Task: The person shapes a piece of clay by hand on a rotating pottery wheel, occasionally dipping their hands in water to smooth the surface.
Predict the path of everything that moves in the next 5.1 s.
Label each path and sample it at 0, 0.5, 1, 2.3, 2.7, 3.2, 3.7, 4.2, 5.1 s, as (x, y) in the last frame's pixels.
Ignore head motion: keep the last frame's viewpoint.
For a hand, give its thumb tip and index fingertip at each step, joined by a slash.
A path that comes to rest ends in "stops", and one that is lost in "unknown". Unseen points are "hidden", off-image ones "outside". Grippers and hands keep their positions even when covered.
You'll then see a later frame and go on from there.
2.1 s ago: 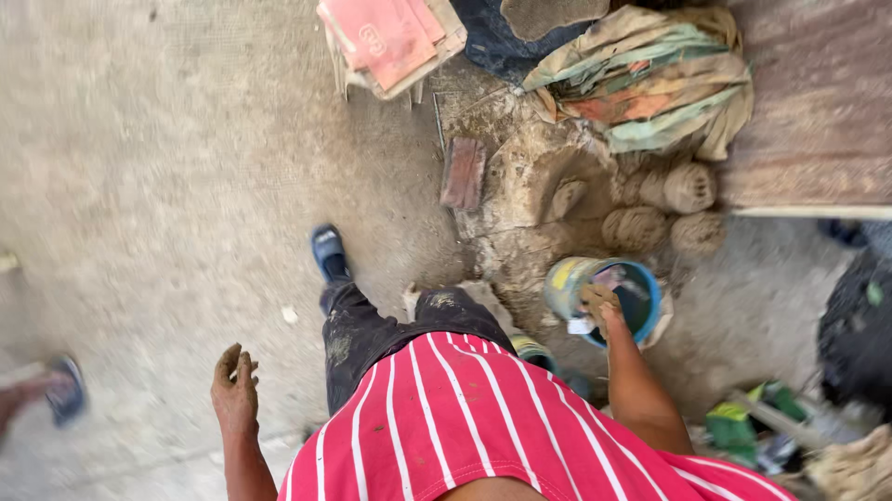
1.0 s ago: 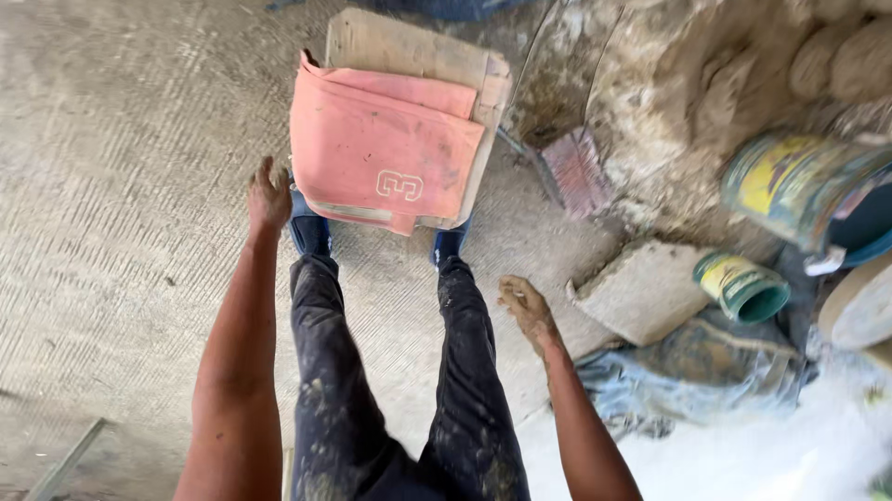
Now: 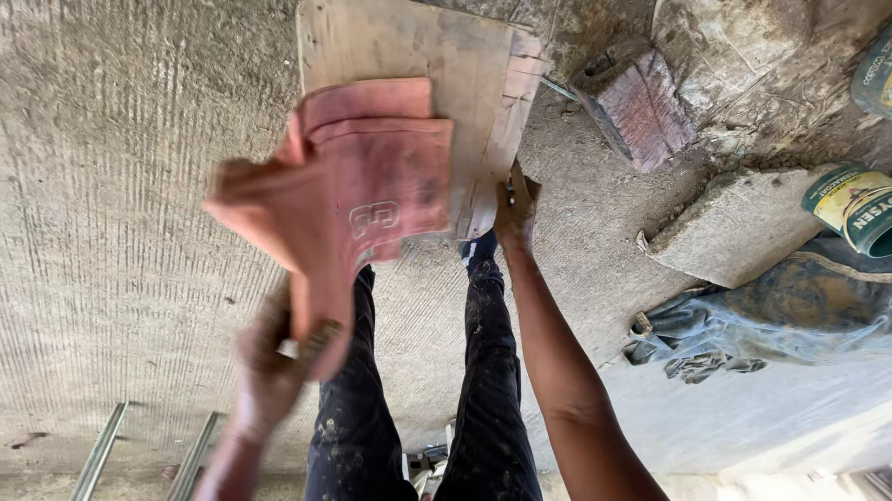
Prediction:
pink folded cloth: (339, 195) (607, 275) (416, 151) (616, 485) outside outside outside outside outside
wooden-topped plastic stool: (415, 118) (423, 121) (423, 121) (705, 496) outside outside outside outside outside
left hand: (326, 322)/(301, 271) (601, 434)/(599, 358) (274, 187)/(212, 162) (544, 422)/(523, 369) outside/(864, 496) outside outside outside outside
right hand: (503, 184)/(515, 157) (604, 265)/(603, 253) (581, 219)/(567, 213) outside/(672, 461) outside outside outside outside unknown

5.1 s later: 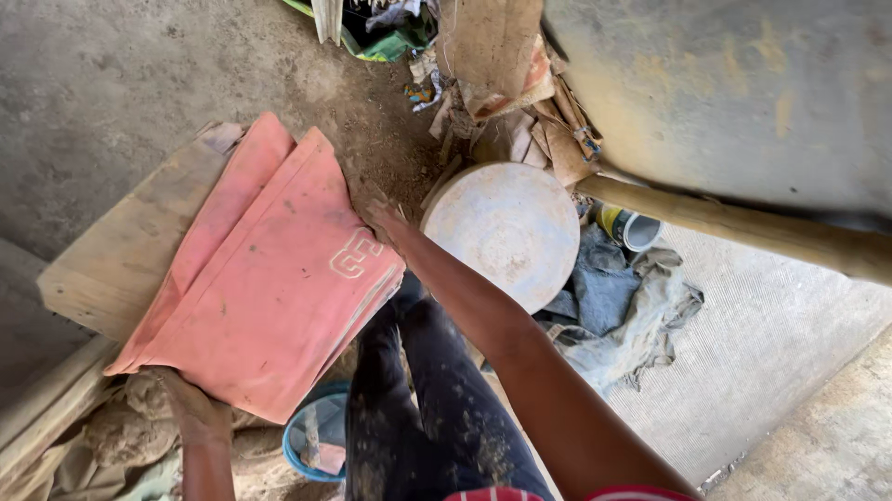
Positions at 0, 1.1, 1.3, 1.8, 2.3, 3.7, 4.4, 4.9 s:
pink folded cloth: (265, 271) (338, 176) stops
wooden-topped plastic stool: (209, 264) (320, 126) (320, 126) (320, 126) (320, 126) (302, 158) (355, 191) (349, 185)
left hand: (150, 365)/(183, 341) (221, 241)/(216, 247) (249, 250)/(240, 251) (311, 253)/(305, 237) (457, 299)/(475, 284) (332, 179)/(324, 148) (381, 202)/(393, 192) (476, 151)/(475, 135)

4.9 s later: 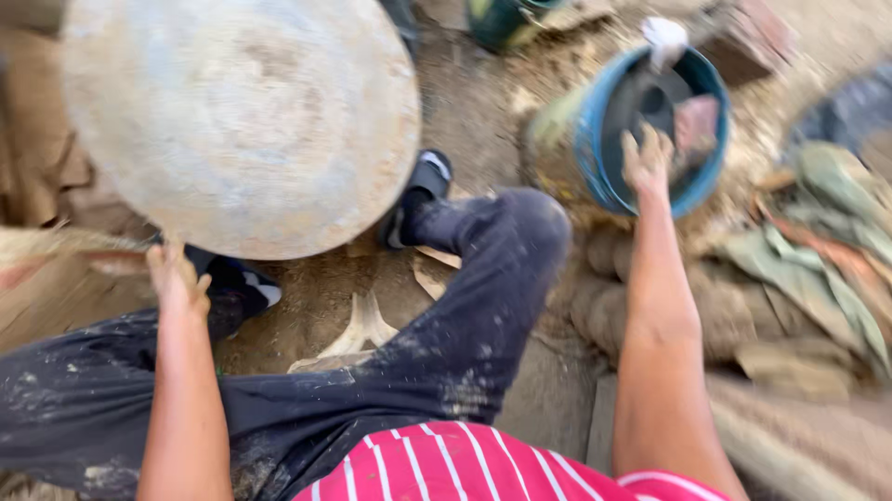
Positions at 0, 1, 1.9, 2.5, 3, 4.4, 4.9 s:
round pottery wheel: (244, 90) (240, 99) (260, 122) (241, 107) (236, 91) (254, 97) (248, 107)
small lump of wet clay: hidden hidden hidden hidden hidden (617, 330) (339, 108)
left hand: (173, 230)/(164, 235) (286, 245)/(295, 273) (263, 261)/(260, 276) (170, 247)/(165, 258) (149, 237)/(146, 245) (241, 238)/(230, 226) (201, 221)/(181, 220)
right hand: (625, 135)/(646, 122) (267, 63)/outside (244, 120)/(250, 61) (269, 105)/(288, 54) (257, 92)/(272, 38) (601, 318)/(602, 336) (351, 113)/(334, 103)

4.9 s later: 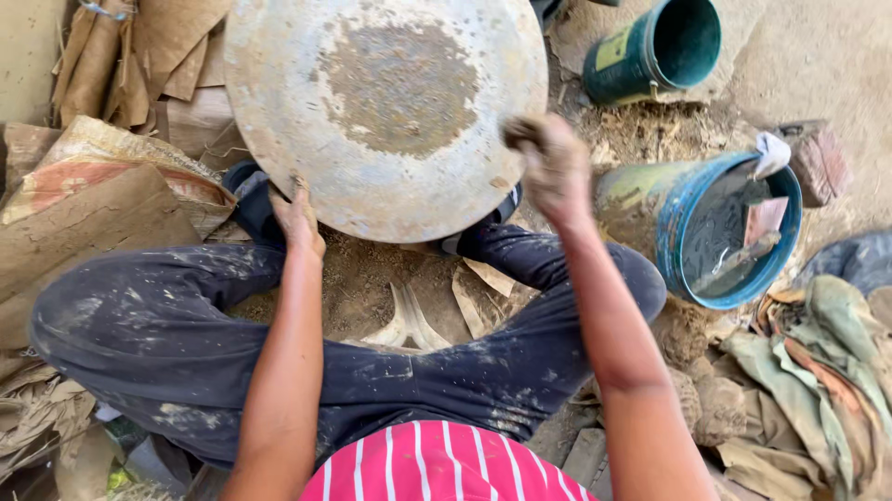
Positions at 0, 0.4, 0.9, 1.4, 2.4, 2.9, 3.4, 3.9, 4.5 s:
small lump of wet clay: (523, 134) (398, 73) (405, 77) (403, 71) (399, 80) (401, 71) (395, 73) (396, 81) (391, 84)
left hand: (298, 177)/(273, 169) (313, 186)/(286, 180) (320, 191)/(291, 185) (378, 224)/(360, 222) (300, 184)/(282, 186) (251, 172)/(237, 173) (406, 229)/(400, 231) (389, 247)/(385, 251) (244, 161)/(233, 165)
right hand: (521, 138)/(510, 124) (385, 133)/(395, 84) (404, 56)/(402, 77) (415, 76)/(407, 86) (427, 30)/(473, 3) (368, 71)/(395, 20) (374, 26)/outside (388, 46)/outside (402, 48)/outside

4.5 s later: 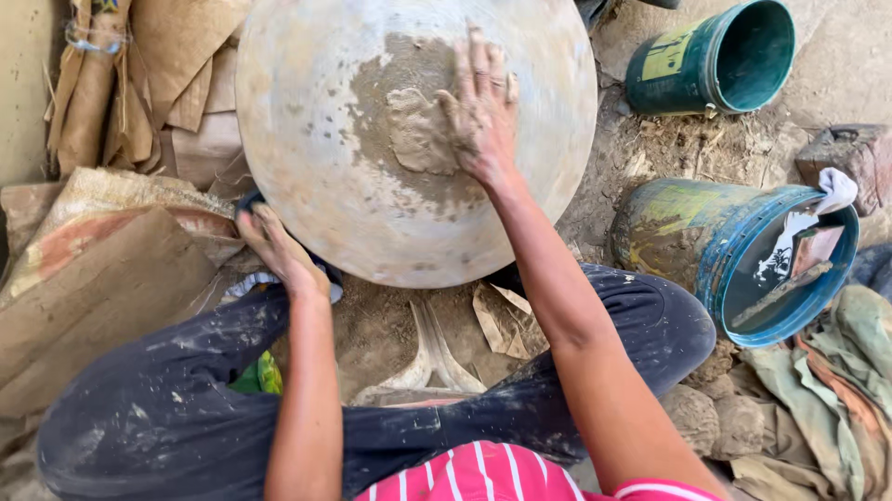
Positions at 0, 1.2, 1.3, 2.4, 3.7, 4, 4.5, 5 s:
small lump of wet clay: (424, 131) (445, 120) (444, 124) (428, 125) (441, 115) (434, 132) (436, 129) (440, 125)
left hand: (262, 214)/(249, 207) (435, 279)/(421, 273) (363, 260)/(341, 269) (257, 213)/(261, 202) (287, 225)/(279, 228) (283, 237)/(271, 232) (285, 233)/(280, 226) (284, 233)/(273, 226)
right hand: (437, 92)/(462, 37) (466, 179)/(456, 130) (470, 176)/(465, 131) (434, 148)/(425, 117) (429, 53)/outside (429, 50)/outside (439, 63)/(465, 2) (432, 61)/(456, 4)

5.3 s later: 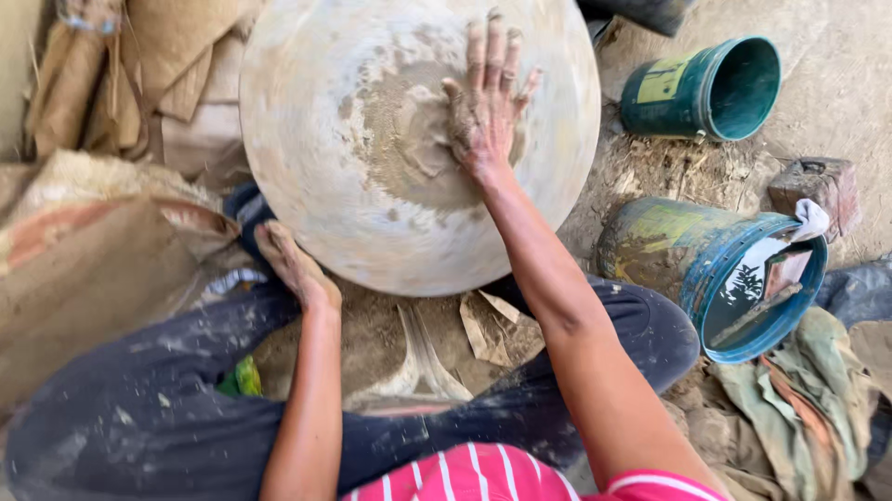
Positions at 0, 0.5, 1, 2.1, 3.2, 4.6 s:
left hand: (273, 229)/(262, 225) (270, 222)/(257, 215) (269, 222)/(253, 214) (321, 246)/(306, 237) (242, 202)/(231, 191) (241, 192)/(217, 179)
right hand: (447, 71)/(482, 21) (436, 70)/(465, 18) (439, 77)/(465, 26) (460, 72)/(488, 26) (450, 10)/outside (456, 67)/(489, 20)

